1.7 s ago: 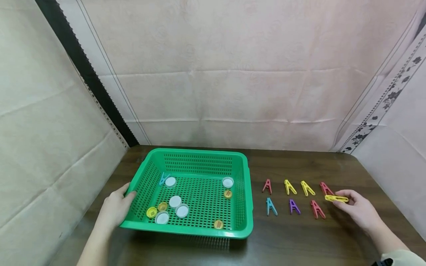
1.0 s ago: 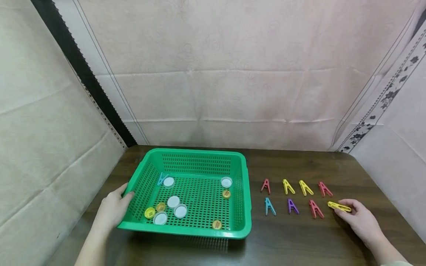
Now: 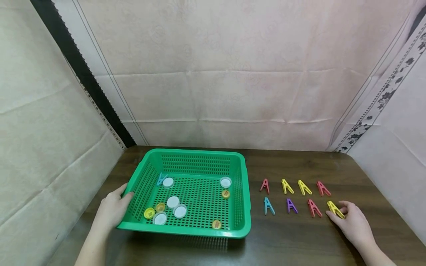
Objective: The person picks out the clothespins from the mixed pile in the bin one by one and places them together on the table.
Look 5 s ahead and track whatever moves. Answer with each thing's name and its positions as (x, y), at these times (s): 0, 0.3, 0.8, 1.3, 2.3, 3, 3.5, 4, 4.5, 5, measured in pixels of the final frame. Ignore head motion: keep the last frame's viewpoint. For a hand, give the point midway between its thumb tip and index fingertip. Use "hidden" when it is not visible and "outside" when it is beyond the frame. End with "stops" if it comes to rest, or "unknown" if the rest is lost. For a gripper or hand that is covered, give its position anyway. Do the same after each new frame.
right hand: (332, 208) (331, 208) (333, 205) (333, 199) (322, 187) (312, 184) (309, 183) (310, 184) (309, 184) (298, 177)

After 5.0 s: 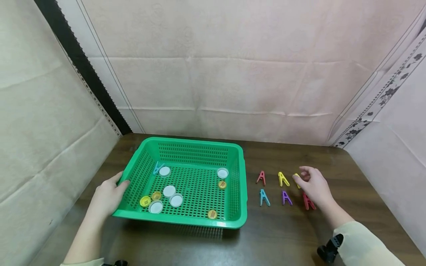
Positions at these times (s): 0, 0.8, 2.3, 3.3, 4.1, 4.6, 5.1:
right hand: (295, 172) (267, 159) (221, 150) (207, 146) (192, 146) (181, 153) (173, 159)

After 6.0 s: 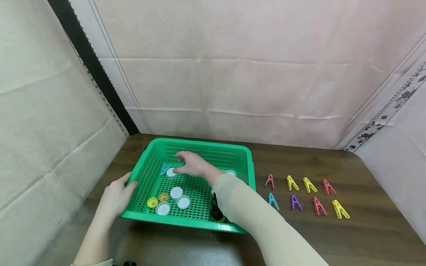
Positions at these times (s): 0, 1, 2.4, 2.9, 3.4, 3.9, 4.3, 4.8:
light blue clothespin: (164, 168) (164, 168) (166, 172) (173, 172) (175, 170) (176, 171) (181, 172) (194, 172)
right hand: (172, 163) (163, 166) (164, 172) (167, 166) (170, 165) (174, 167) (181, 169) (192, 167)

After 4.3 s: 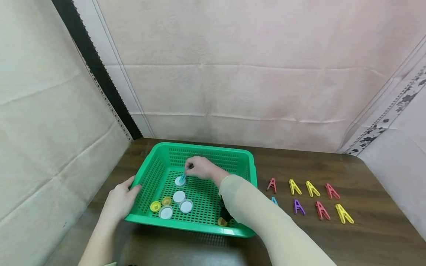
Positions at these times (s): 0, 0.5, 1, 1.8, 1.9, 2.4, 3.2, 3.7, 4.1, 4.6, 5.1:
light blue clothespin: (184, 175) (197, 175) (197, 172) (218, 169) (220, 169) (231, 171) (247, 176) (257, 180) (267, 187) (273, 201) (277, 214)
right hand: (183, 173) (195, 170) (197, 166) (218, 166) (221, 166) (234, 169) (251, 175) (261, 180) (271, 189) (278, 203) (282, 216)

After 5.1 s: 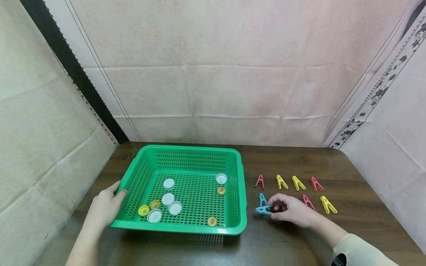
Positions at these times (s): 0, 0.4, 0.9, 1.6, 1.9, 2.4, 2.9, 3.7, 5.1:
light blue clothespin: (264, 210) (267, 220) stops
right hand: (269, 211) (271, 221) (270, 223) (271, 228) (269, 229) (266, 228) (266, 228) (266, 229) (278, 211)

